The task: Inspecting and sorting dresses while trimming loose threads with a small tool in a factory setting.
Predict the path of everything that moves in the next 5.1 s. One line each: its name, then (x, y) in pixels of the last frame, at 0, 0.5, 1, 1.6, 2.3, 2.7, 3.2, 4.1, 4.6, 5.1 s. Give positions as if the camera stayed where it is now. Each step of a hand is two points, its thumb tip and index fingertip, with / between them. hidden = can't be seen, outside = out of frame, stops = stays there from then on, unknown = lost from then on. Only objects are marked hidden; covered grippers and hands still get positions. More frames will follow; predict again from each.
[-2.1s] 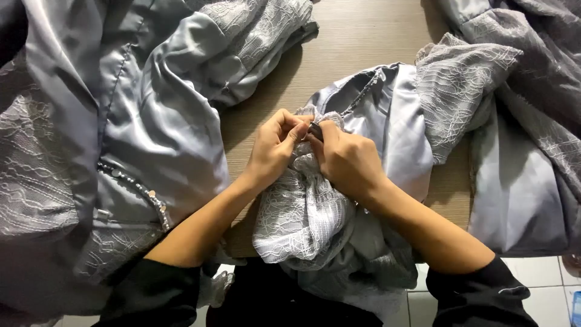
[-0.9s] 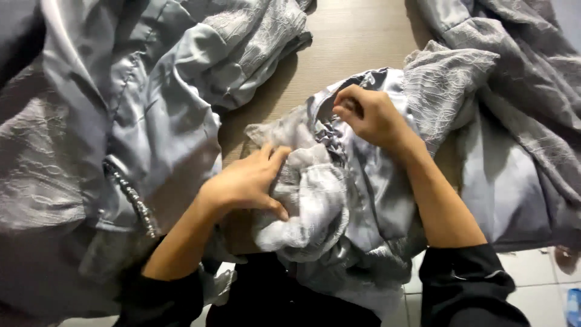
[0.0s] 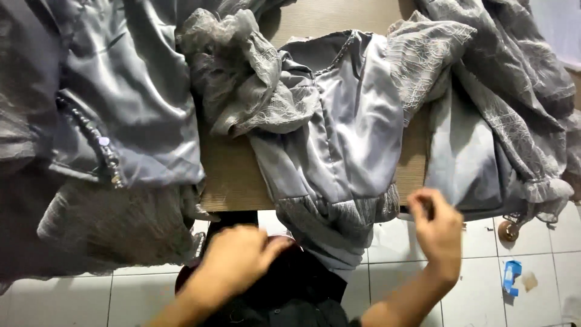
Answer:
grey satin and lace dress: (327, 145) (329, 162) (329, 90) (328, 103) (311, 78) (311, 87) (328, 103) (334, 97) (330, 105) (326, 113)
small red thread snips: (425, 207) (402, 251) hidden hidden (369, 127) (374, 182) (449, 204) (362, 205) (313, 195) (285, 215)
left hand: (287, 238)/(258, 245) (294, 234)/(302, 230) (258, 29)/outside (319, 177)/(338, 160) (265, 87)/(283, 64) (272, 122)/(265, 120) (173, 174)/(164, 162) (261, 188)/(270, 192) (261, 209)/(261, 214) (251, 224)/(254, 228)
right hand: (409, 198)/(412, 195) (390, 244)/(388, 229) outside (388, 137)/(395, 132) (349, 126)/(357, 115) (367, 179)/(365, 173) (449, 203)/(452, 183) (336, 193)/(354, 172) (299, 183)/(295, 183) (279, 216)/(285, 210)

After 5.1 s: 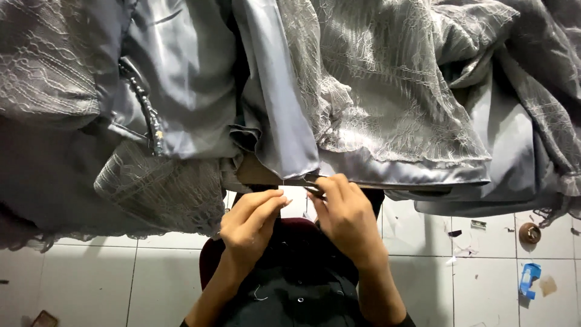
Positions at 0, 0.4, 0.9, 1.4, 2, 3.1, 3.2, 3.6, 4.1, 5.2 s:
small red thread snips: (315, 190) (291, 185) (346, 189) (360, 191) (319, 197) (314, 197) (330, 200) (394, 200) (403, 207) (373, 208)
left hand: (286, 194)/(289, 197) (277, 201)/(280, 202) (306, 219)/(299, 216) (309, 170)/(317, 170) (291, 184)/(295, 188) (288, 219)/(289, 215) (296, 225)/(286, 222) (309, 164)/(316, 159) (146, 124)/(145, 119) (296, 172)/(297, 167)
right hand: (309, 191)/(315, 185) (290, 186)/(292, 183) (335, 188)/(343, 178) (349, 188)/(359, 176) (309, 201)/(319, 191) (308, 198)/(314, 196) (322, 199)/(331, 194) (389, 192)/(394, 190) (394, 199)/(405, 197) (364, 201)/(373, 196)

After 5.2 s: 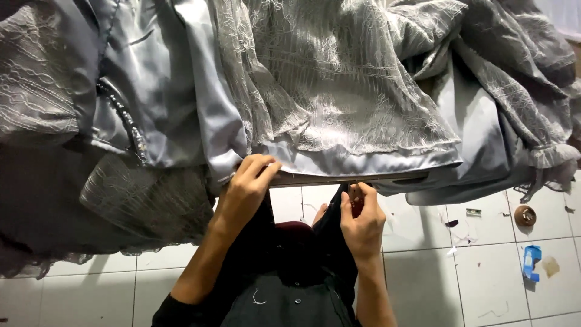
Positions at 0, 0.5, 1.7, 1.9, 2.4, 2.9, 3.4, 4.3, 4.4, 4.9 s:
grey satin and lace dress: (327, 86) (326, 90) (323, 93) (325, 93) (325, 93) (326, 96) (326, 96) (326, 96) (327, 97) (324, 101)
small red thread snips: (356, 198) (310, 200) (322, 189) (314, 189) (298, 189) (346, 196) (353, 204) (322, 193) (333, 196) (387, 209)
left hand: (279, 171)/(279, 165) (272, 180)/(278, 180) (284, 181)/(291, 179) (287, 176)/(292, 180) (291, 183)/(290, 187) (311, 192)/(312, 185) (319, 189)/(318, 189) (309, 215)/(310, 213) (308, 198)/(309, 186) (222, 140)/(225, 145)
right hand: (347, 192)/(354, 187) (302, 200)/(308, 191) (315, 189)/(321, 184) (306, 192)/(314, 186) (293, 193)/(298, 191) (339, 193)/(341, 191) (346, 200)/(350, 199) (318, 193)/(320, 192) (328, 194)/(331, 192) (378, 199)/(390, 199)

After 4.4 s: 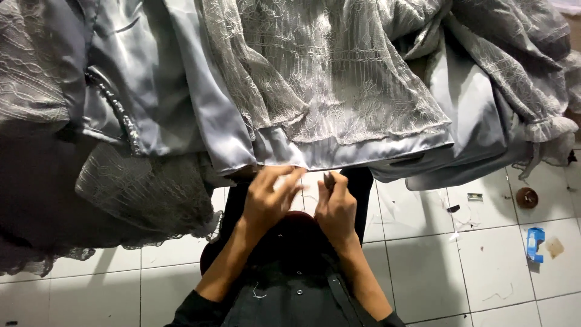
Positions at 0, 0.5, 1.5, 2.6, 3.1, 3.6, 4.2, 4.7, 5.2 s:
grey satin and lace dress: (318, 82) (316, 86) (293, 91) (309, 95) (321, 92) (342, 92) (322, 92) (343, 105) (339, 114)
small red thread snips: (329, 182) (383, 192) (357, 197) (404, 198) (446, 188) (501, 198) (475, 210) (331, 165) (314, 253)
left hand: (302, 183)/(303, 171) (213, 126)/(216, 132) (146, 98)/(151, 104) (145, 122)/(146, 118) (245, 178)/(243, 152) (172, 120)/(171, 116) (225, 177)/(231, 180) (344, 298)/(340, 282) (329, 47)/outside
right hand: (324, 180)/(327, 177) (374, 183)/(386, 182) (359, 178)/(358, 196) (447, 172)/(433, 172) (479, 164)/(482, 147) (531, 182)/(539, 154) (498, 185)/(474, 181) (318, 167)/(332, 143) (319, 270)/(308, 254)

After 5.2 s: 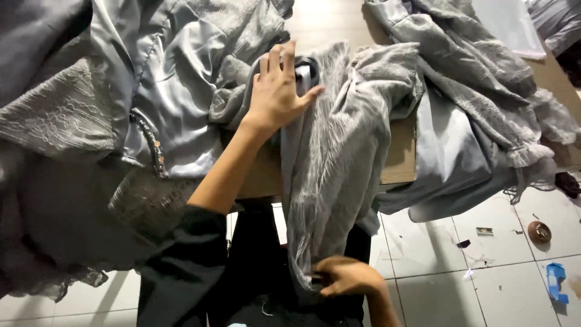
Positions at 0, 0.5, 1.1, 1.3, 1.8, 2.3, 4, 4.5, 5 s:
grey satin and lace dress: (336, 145) (337, 156) (329, 163) (346, 174) (401, 194) (407, 199) (380, 239) (405, 171) (435, 93)
small red thread snips: (318, 277) (371, 247) (366, 199) (378, 217) hidden hidden hidden hidden (437, 38)
left hand: (323, 91)/(293, 48) (305, 162)/(313, 136) (311, 184)/(305, 166) (344, 220)/(332, 205) (322, 208)/(335, 176) (338, 192)/(354, 185) (407, 173)/(412, 166) (375, 160)/(374, 161) (368, 160)/(366, 161)
right hand: (322, 293)/(311, 278) (356, 249)/(350, 237) (345, 202)/(347, 189) (356, 215)/(360, 200) (380, 221)/(382, 209) (397, 226)/(400, 220) outside unknown

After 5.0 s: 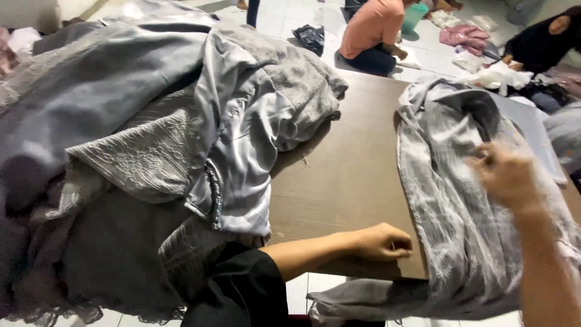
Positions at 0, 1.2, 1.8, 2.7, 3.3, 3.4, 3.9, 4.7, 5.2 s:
grey satin and lace dress: (227, 132) (227, 132) (227, 132) (276, 128) (314, 193) (317, 199) (331, 192) (330, 211) (329, 218)
small red thread snips: (481, 156) (431, 208) (395, 208) (420, 178) (443, 263) (439, 276) (376, 231) (387, 267) (390, 305)
left hand: (410, 257)/(407, 256) (416, 253)/(411, 257) (231, 180)/(216, 151) (174, 130)/(179, 125) (233, 252)/(228, 227) (241, 261)/(238, 226) (293, 210)/(282, 195) (323, 291)/(326, 273) (341, 273)/(349, 271)
right hand: (473, 164)/(477, 151) (427, 209)/(431, 205) (396, 211)/(395, 210) (427, 166)/(421, 154) (443, 260)/(439, 249) (436, 277)/(432, 261) (375, 231)/(374, 213) (376, 246)/(373, 242) (379, 291)/(386, 282)

